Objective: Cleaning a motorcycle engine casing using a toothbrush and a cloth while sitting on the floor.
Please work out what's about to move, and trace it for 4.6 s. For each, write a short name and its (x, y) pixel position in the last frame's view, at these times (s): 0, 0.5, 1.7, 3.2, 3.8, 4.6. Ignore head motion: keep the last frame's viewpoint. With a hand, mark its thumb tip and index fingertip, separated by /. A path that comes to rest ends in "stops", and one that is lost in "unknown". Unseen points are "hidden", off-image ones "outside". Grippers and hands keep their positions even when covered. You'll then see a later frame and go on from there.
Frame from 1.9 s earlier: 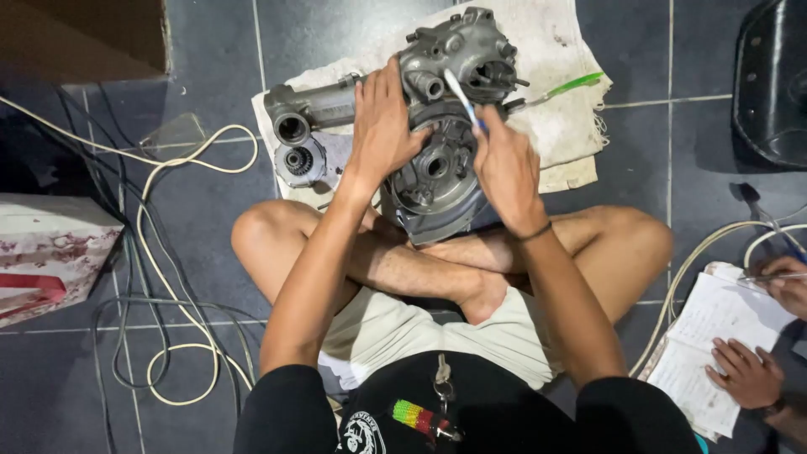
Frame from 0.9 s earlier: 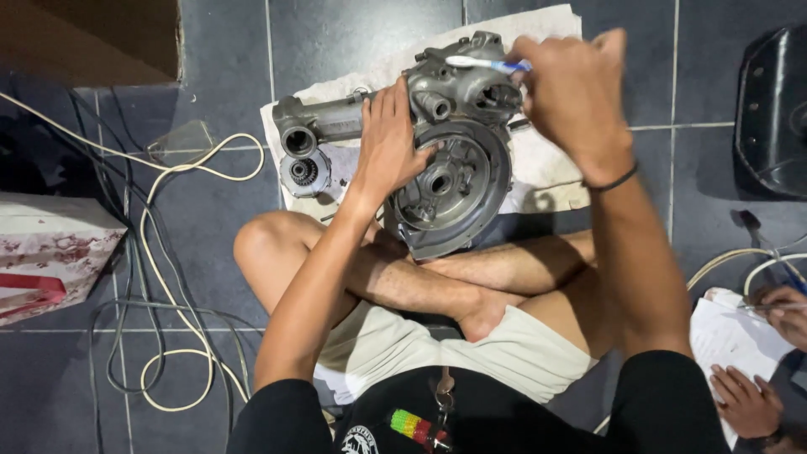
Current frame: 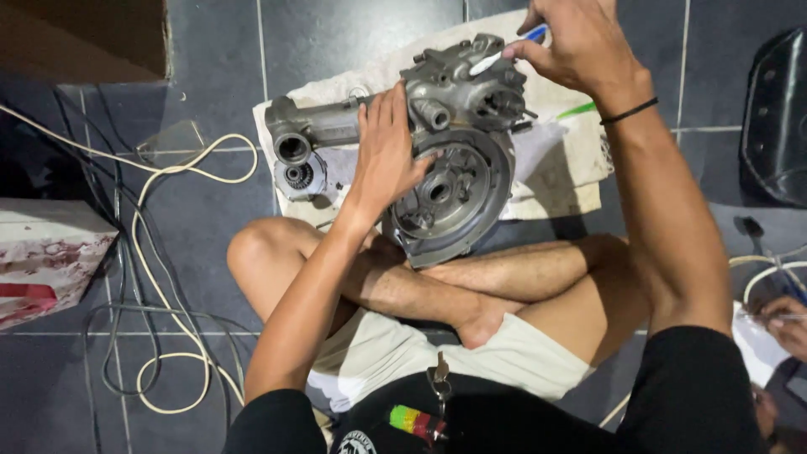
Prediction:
blue and white toothbrush: (530, 38) (527, 38) (532, 44) (511, 36) (518, 65) (525, 122)
right hand: (506, 54)/(534, 33) (492, 70)/(527, 38) (492, 68)/(529, 41) (485, 60)/(515, 28) (475, 81)/(521, 58) (506, 120)/(528, 122)

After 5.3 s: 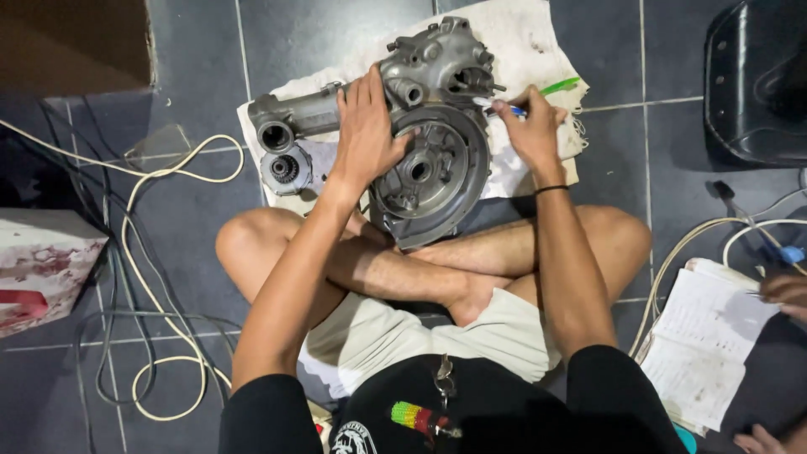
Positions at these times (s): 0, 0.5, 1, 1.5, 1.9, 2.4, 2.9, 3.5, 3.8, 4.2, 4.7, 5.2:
blue and white toothbrush: (514, 111) (509, 108) (497, 109) (503, 122) (491, 125) (497, 131) (489, 129) (484, 126) (496, 127) (482, 121) (474, 124) (447, 122)
grey metal engine casing: (405, 125) (406, 125) (404, 127) (403, 128) (409, 134) (409, 138) (408, 136) (412, 140) (414, 136) stops
left hand: (418, 128)/(374, 67) (418, 131)/(376, 66) (414, 132)/(375, 69) (417, 135)/(373, 70) (418, 145)/(379, 78) (421, 145)/(382, 84) (420, 146)/(381, 84) (425, 142)/(381, 83) (424, 142)/(382, 81) stops
right hand: (494, 104)/(513, 112) (490, 104)/(508, 108) (474, 107)/(498, 105) (483, 113)/(509, 127) (471, 117)/(493, 125) (480, 125)/(498, 134) (467, 120)/(489, 132) (463, 118)/(485, 127) (475, 118)/(496, 130) (463, 113)/(485, 121) (461, 115)/(476, 121) (449, 134)/(453, 126)

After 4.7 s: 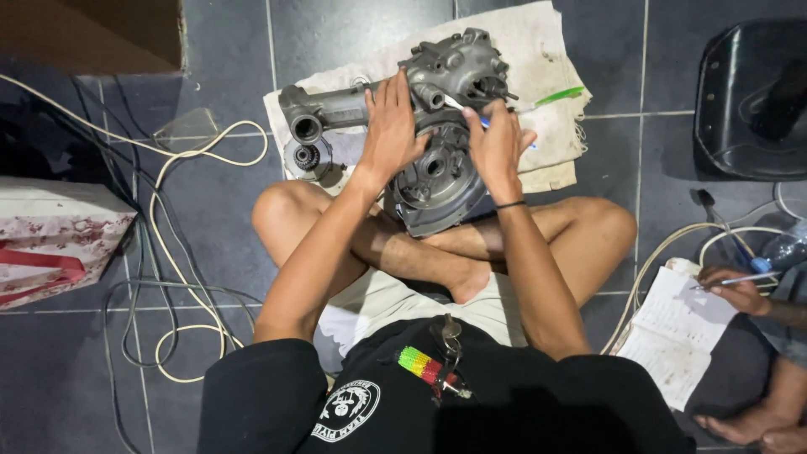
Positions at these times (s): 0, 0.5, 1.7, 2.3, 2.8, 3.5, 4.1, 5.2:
blue and white toothbrush: (480, 121) (458, 118) (446, 73) (450, 73) (423, 75) (436, 66) (418, 73) (431, 61)
right hand: (469, 112)/(482, 119) (459, 128)/(463, 122) (469, 71)/(469, 69) (477, 81)/(476, 80) (438, 83)/(438, 75) (453, 72)/(453, 63) (443, 74)/(443, 75) (445, 49)/(455, 49)

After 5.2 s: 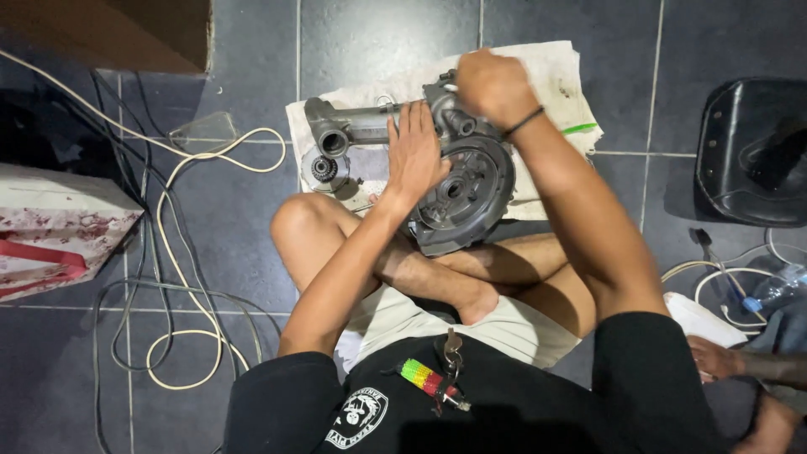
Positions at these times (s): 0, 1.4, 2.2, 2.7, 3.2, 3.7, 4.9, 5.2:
blue and white toothbrush: (454, 88) hidden hidden hidden hidden hidden (500, 47) (486, 54)
right hand: (468, 79)/(478, 80) (502, 67)/(510, 64) (498, 71)/(503, 67) (483, 56)/(488, 61) (512, 69)/(519, 72) (513, 63)/(518, 65) (505, 60)/(511, 50) (494, 77)/(506, 68)

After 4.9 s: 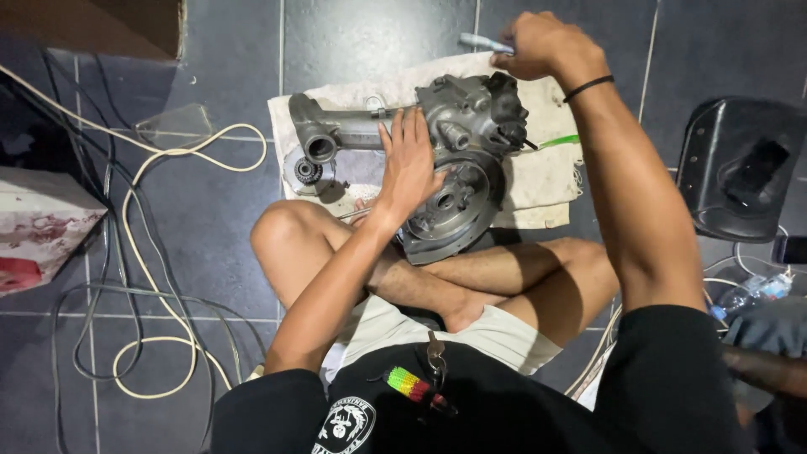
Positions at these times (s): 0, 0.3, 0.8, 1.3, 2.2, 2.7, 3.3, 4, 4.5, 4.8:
blue and white toothbrush: (497, 47) (482, 53) (471, 54) (471, 85) hidden hidden (464, 84) (470, 106) (469, 125) (467, 117)
left hand: (448, 170)/(419, 113) (449, 167)/(417, 112) (450, 167)/(418, 111) (446, 170)/(417, 112) (445, 168)/(418, 109) (440, 168)/(417, 111) (442, 165)/(413, 109) (436, 160)/(411, 106) stops
right hand: (502, 62)/(507, 51) (489, 78)/(501, 69) (494, 71)/(500, 56) (489, 85)/(497, 85) (462, 59)/(470, 60) (461, 64)/(468, 66) (492, 80)/(498, 81) (475, 143)/(474, 110) (472, 171)/(473, 133) (472, 159)/(472, 125)

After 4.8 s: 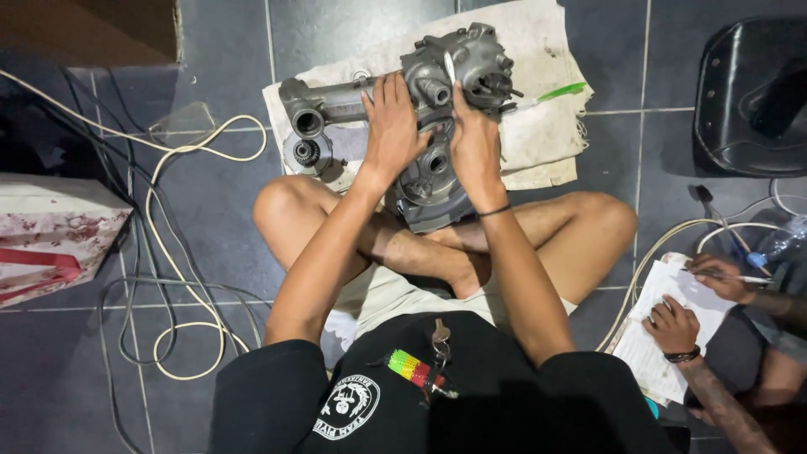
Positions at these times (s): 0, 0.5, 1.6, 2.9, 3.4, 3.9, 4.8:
blue and white toothbrush: (453, 78) (459, 108) (448, 83) (458, 96) (459, 91) (472, 66) (464, 71)
right hand: (463, 122)/(459, 86) (471, 157)/(463, 116) (471, 133)/(454, 90) (462, 147)/(463, 104) (454, 139)/(467, 98) (459, 110)/(475, 80) (458, 114)/(463, 82)

